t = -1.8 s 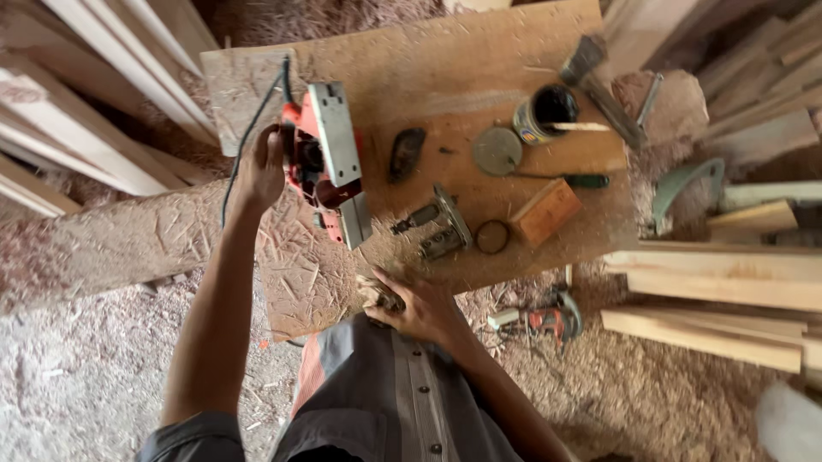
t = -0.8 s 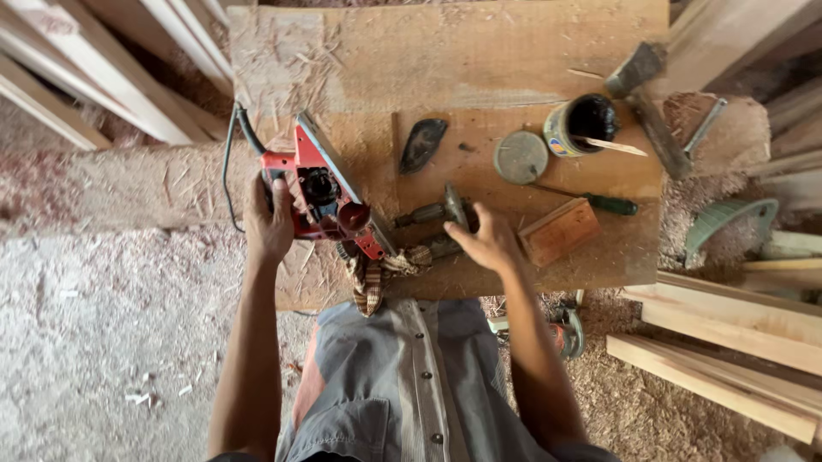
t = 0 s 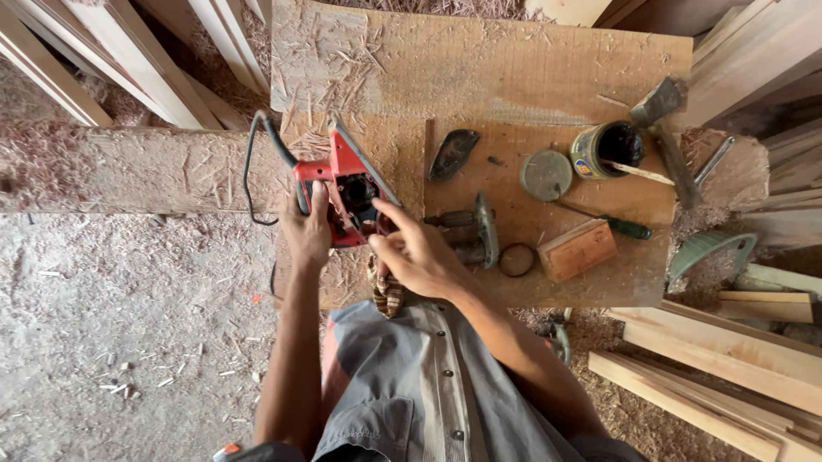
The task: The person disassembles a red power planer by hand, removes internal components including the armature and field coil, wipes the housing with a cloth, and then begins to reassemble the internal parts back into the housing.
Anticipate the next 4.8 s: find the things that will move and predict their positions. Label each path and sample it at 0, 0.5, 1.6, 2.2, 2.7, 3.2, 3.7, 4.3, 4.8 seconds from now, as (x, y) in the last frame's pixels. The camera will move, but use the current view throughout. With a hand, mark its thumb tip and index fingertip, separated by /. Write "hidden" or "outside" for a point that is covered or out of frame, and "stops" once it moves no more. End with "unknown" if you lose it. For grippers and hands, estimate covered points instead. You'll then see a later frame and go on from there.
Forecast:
red power planer housing: (349, 199) (278, 203) (337, 235) (465, 318) (466, 329) (467, 330) (467, 331) (455, 329) (438, 314)
thin flat wooden stick: (428, 164) (428, 164) hidden (548, 385) (489, 370) (476, 371) (494, 375) (478, 369) (466, 355)
left hand: (320, 186)/(325, 189) (241, 204)/(262, 177) (267, 262)/(291, 227) (423, 294)/(435, 309) (435, 300)/(444, 316) (437, 302)/(447, 313) (433, 303)/(443, 309) (424, 307)/(438, 308) (412, 304)/(419, 305)
right hand: (374, 242)/(373, 206) (539, 223)/(541, 219) (470, 166)/(485, 132) (538, 393)/(536, 378) (489, 387)/(463, 361) (467, 377)/(448, 360) (477, 386)/(455, 364) (484, 368)/(447, 357) (464, 365)/(437, 343)

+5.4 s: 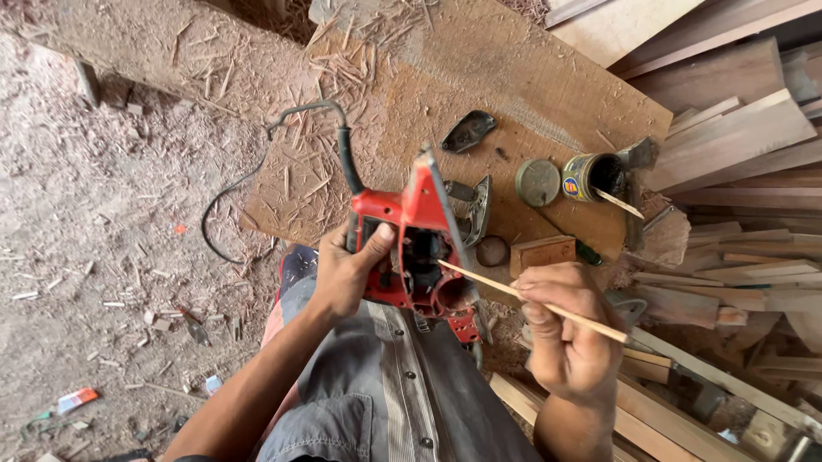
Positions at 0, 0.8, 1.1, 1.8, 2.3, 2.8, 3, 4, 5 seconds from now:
red power planer housing: (417, 250) (421, 187) (440, 146) (514, 53) (547, 88) (533, 102) (521, 91) (564, 104) (335, 159)
thin flat wooden stick: (532, 300) (492, 259) (585, 262) hidden hidden hidden hidden hidden (394, 106)
left hand: (390, 229)/(388, 238) (393, 192)/(388, 195) (434, 232)/(396, 232) (471, 122)/(455, 149) (504, 166)/(502, 169) (501, 156)/(500, 165) (484, 142)/(476, 144) (515, 188)/(525, 170) (311, 146)/(308, 147)
right hand: (530, 300)/(534, 293) (498, 288)/(517, 283) (619, 303)/(625, 288) (433, 96)/(442, 79) (632, 134)/(625, 65) (673, 178)/(680, 139) (668, 180)/(676, 148) (694, 168)/(722, 108) (503, 133)/(501, 127)

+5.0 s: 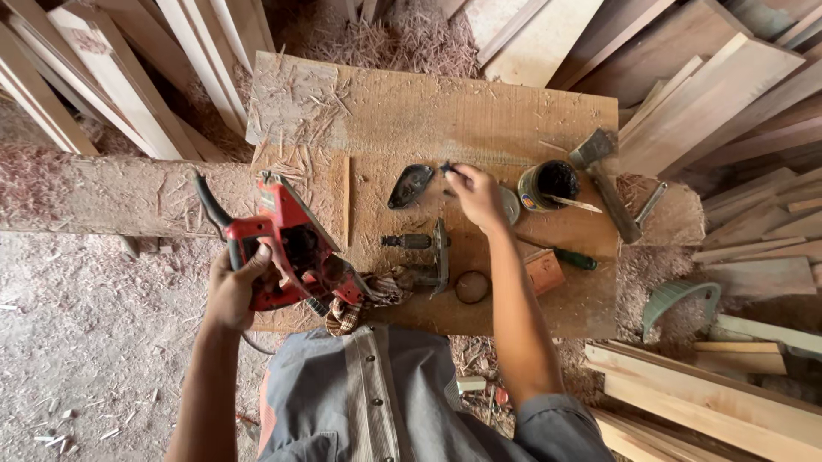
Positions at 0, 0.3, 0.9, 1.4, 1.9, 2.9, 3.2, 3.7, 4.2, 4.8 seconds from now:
red power planer housing: (293, 254) (308, 244) (321, 236) (318, 230) (316, 229) (321, 241) (315, 253) hidden hidden hidden
small black plastic insert: (447, 169) (432, 194) (352, 241) (321, 251) (323, 252) hidden hidden hidden (372, 386) (378, 405)
left hand: (268, 251)/(268, 252) (281, 229)/(277, 230) (301, 220)/(297, 225) (302, 215)/(299, 224) (301, 215)/(295, 226) (305, 223)/(304, 224) (304, 240)/(310, 239) (318, 311)/(324, 312) (345, 314)/(350, 315) (357, 323)/(362, 325)
right hand: (449, 179)/(448, 174) (442, 207)/(439, 192) (358, 247)/(360, 238) (323, 262)/(324, 254) (324, 257)/(327, 251) (365, 253)/(357, 241) (385, 274)/(388, 266) (341, 331)/(334, 319) (371, 402)/(360, 396) (381, 416)/(376, 402)

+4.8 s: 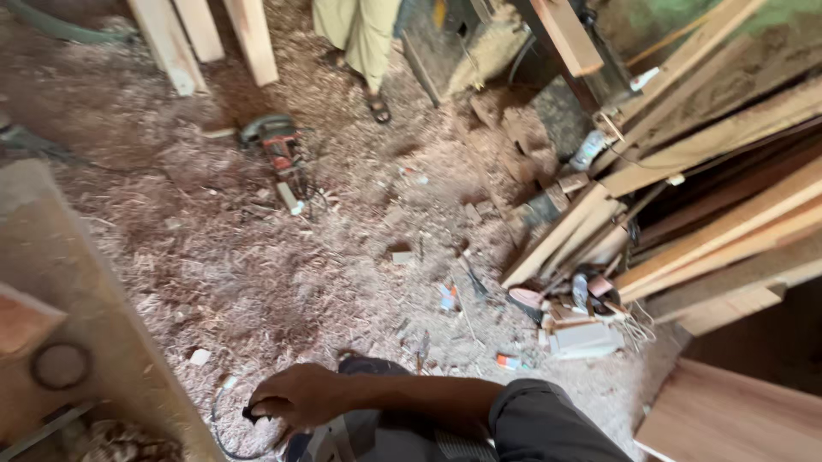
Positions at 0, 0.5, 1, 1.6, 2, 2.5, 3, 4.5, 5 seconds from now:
red power planer housing: hidden (140, 438) (130, 446) outside outside outside outside outside outside
small black plastic insert: (250, 413) (216, 456) outside outside outside hidden hidden hidden outside
left hand: (145, 439)/(159, 416) (91, 451)/(111, 421) outside/(124, 447) outside outside outside outside outside outside
right hand: (262, 413)/(252, 408) (229, 454)/(217, 449) outside outside outside outside outside outside outside

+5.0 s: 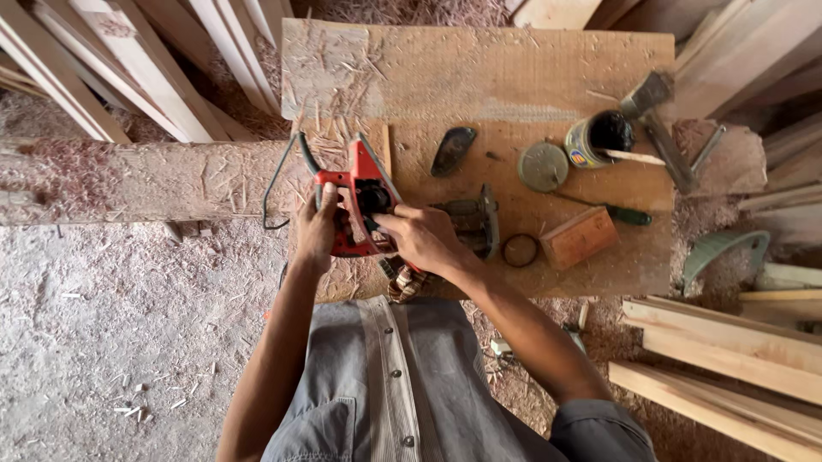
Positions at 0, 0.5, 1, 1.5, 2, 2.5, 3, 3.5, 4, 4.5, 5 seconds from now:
red power planer housing: (362, 205) (358, 210) (349, 199) (338, 194) (349, 196) (360, 212) (358, 204) (358, 198) stops
small black plastic insert: (380, 232) (375, 230) hidden hidden hidden hidden (395, 191) (364, 216) (415, 199) (408, 212) (365, 218)
left hand: (331, 188)/(339, 192) (331, 189)/(338, 197) (326, 183)/(336, 190) (323, 175)/(339, 178) (321, 170)/(332, 167) (332, 184)/(342, 187) (325, 179)/(335, 189) (330, 178)/(338, 187) (330, 181)/(337, 194) stops
right hand: (387, 231)/(374, 218) (381, 239)/(383, 221) (386, 228)/(381, 218) (391, 219)/(393, 198) (687, 77)/(696, 59) (660, 79)/(667, 81) (398, 191)/(400, 193) (376, 222)/(374, 210) (420, 205)/(415, 199) (409, 223)/(402, 212) (379, 220)/(372, 212)

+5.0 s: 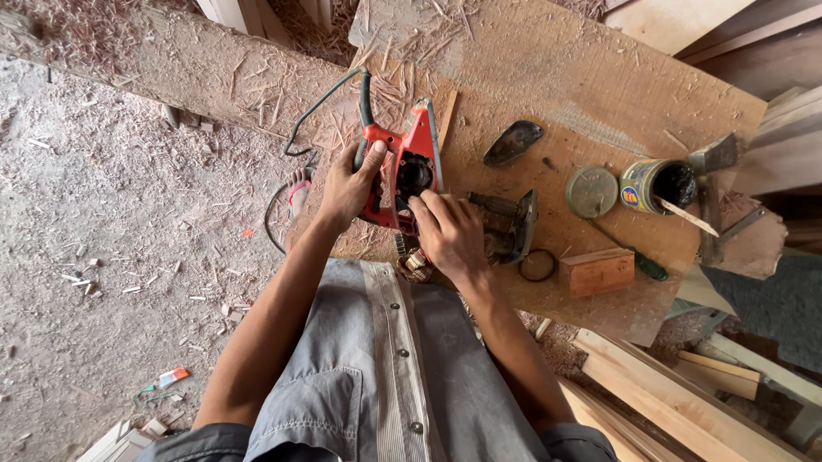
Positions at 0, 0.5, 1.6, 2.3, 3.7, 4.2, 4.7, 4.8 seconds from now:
left hand: (383, 147)/(382, 160) (382, 148)/(381, 160) (394, 204)/(367, 152) (391, 213)/(398, 188) (392, 207)/(392, 190) (400, 208)/(399, 188) (405, 209)/(406, 178) (405, 206)/(407, 179)
right hand: (418, 208)/(415, 197) (422, 212)/(412, 197) (426, 210)/(419, 198) (418, 207)/(418, 198) (419, 218)/(420, 202) (431, 209)/(424, 194) (438, 215)/(426, 200) (440, 219)/(428, 203)

